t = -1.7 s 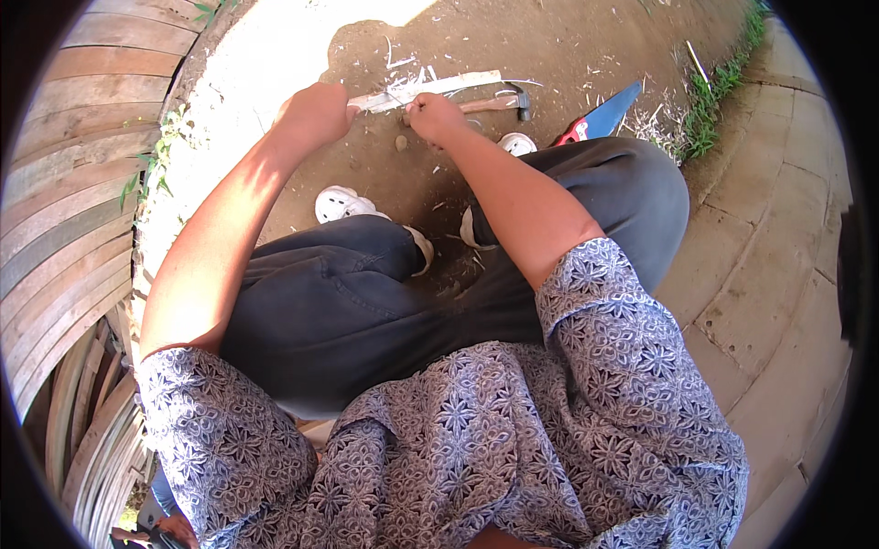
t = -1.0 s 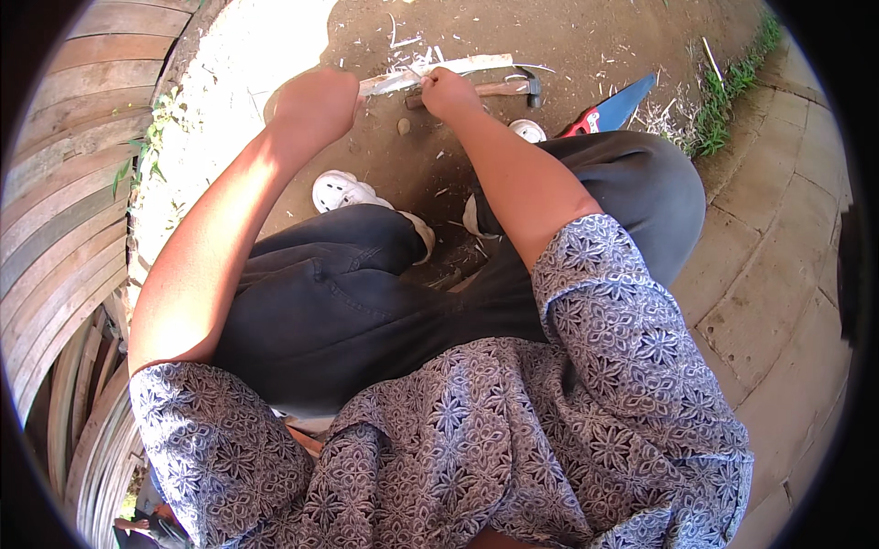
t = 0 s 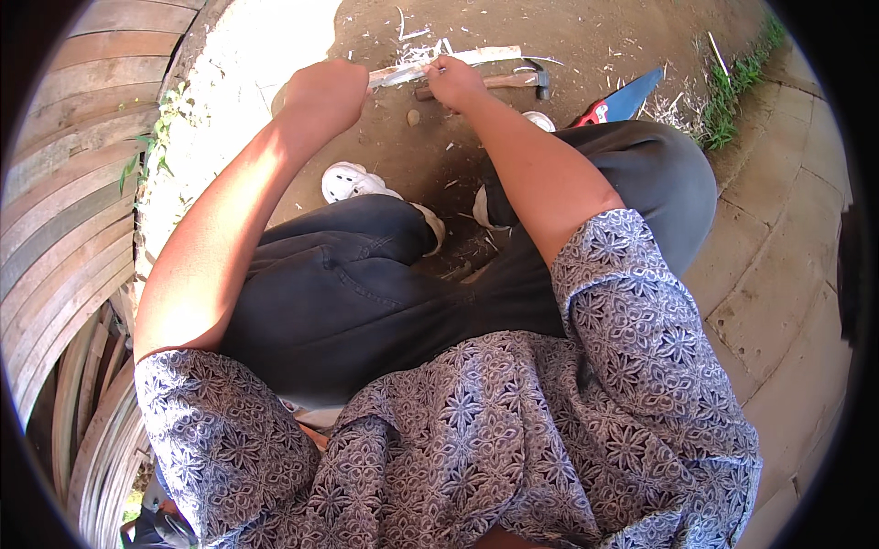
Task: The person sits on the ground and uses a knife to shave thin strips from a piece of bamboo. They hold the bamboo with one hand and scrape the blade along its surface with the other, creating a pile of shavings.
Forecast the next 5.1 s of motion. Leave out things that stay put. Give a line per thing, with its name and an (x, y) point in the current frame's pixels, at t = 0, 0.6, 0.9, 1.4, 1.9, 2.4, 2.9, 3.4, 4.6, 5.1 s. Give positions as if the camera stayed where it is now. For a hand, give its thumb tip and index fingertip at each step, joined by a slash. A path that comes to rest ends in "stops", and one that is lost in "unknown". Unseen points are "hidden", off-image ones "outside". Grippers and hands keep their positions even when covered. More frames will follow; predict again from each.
small knife: (423, 69) (418, 71) (419, 67) (411, 73) (416, 70) (411, 73) (404, 71) (423, 76) stops
left hand: (364, 94)/(341, 95) (370, 95)/(353, 96) (363, 94)/(345, 94) (350, 92)/(343, 92) (346, 95)/(346, 96) (340, 94)/(344, 96) (338, 93)/(342, 94) (348, 92)/(344, 91) (344, 92)/(347, 87) (354, 93)/(356, 90)
right hand: (424, 72)/(428, 77) (423, 74)/(426, 75) (423, 70)/(430, 77) (416, 76)/(423, 83) (418, 72)/(428, 84) (419, 80)/(434, 90) (414, 75)/(427, 88) (432, 87)/(445, 99) stops

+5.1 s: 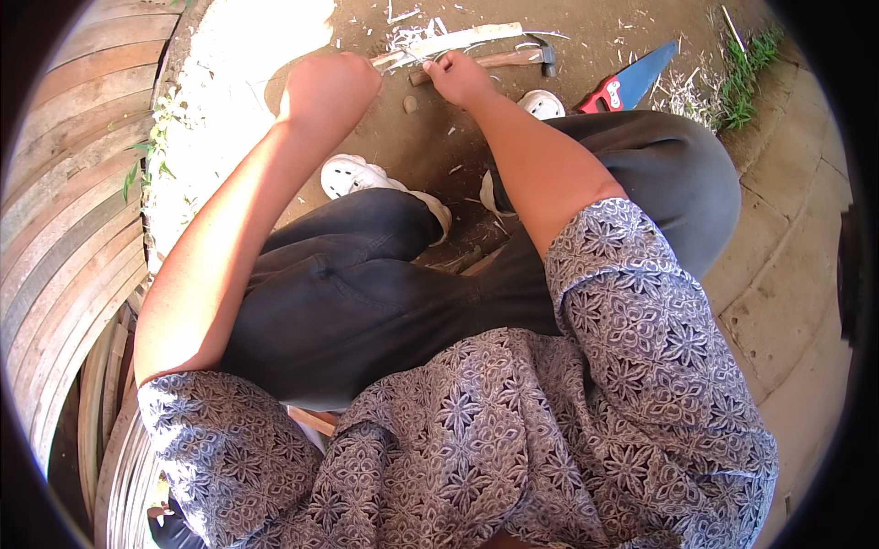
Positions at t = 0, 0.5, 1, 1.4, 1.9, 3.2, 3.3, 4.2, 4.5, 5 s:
thin bamboo strip: (393, 62) (386, 64) (392, 61) (382, 62) (386, 63) (378, 68) (381, 68) (372, 69) stops
small knife: (416, 59) (398, 54) (414, 56) (406, 61) (414, 56) (409, 60) stops
right hand: (428, 68)/(441, 75) (406, 61)/(424, 76) (425, 63)/(442, 72) (413, 63)/(430, 75) (424, 64)/(440, 73) (418, 68)/(434, 79) stops

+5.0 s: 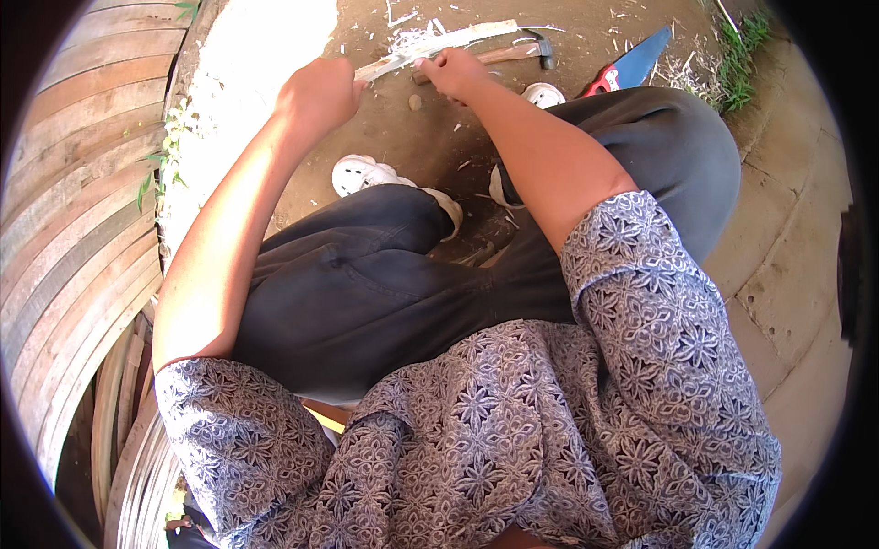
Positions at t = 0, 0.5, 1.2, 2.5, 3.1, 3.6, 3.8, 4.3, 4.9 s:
small knife: (408, 59) (417, 58) (429, 51) (413, 63) (409, 60) (422, 59) (417, 66) (420, 70) (403, 58)
left hand: (361, 84)/(338, 89) (369, 89)/(345, 96) (356, 78)/(331, 84) (329, 93)/(334, 86) (335, 97)/(338, 85) (338, 94)/(337, 92) (335, 94)/(336, 92) (358, 87)/(339, 91) (356, 77)/(337, 81)
right hand: (420, 63)/(436, 73) (422, 63)/(437, 82) (437, 56)/(453, 74) (419, 63)/(434, 78) (418, 66)/(437, 71) (430, 61)/(442, 72) (419, 67)/(431, 79) (426, 75)/(433, 84) (428, 93)/(418, 59)

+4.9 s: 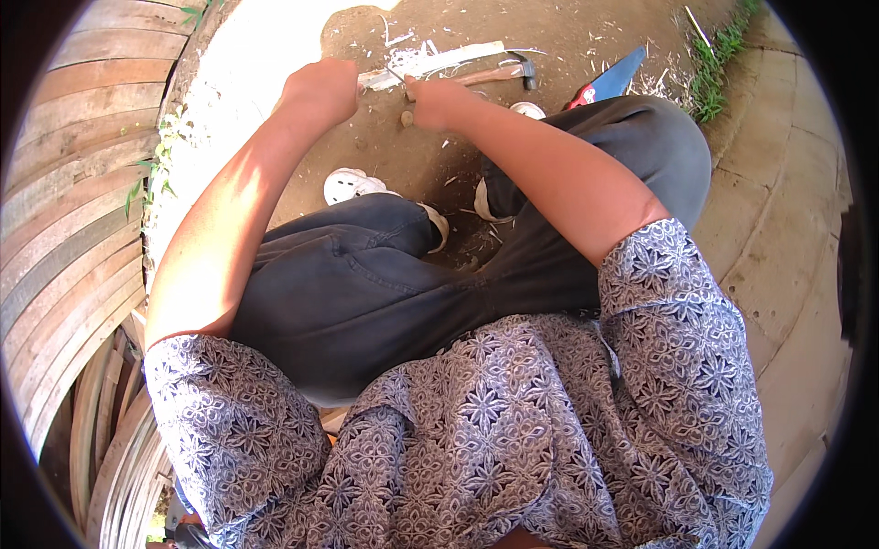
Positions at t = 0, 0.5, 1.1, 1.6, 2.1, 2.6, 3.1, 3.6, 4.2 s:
right hand: (419, 109)/(410, 78) (421, 108)/(417, 82) (417, 117)/(407, 84) (415, 109)/(406, 82) (405, 95)/(410, 97) (411, 98)/(410, 84) stops

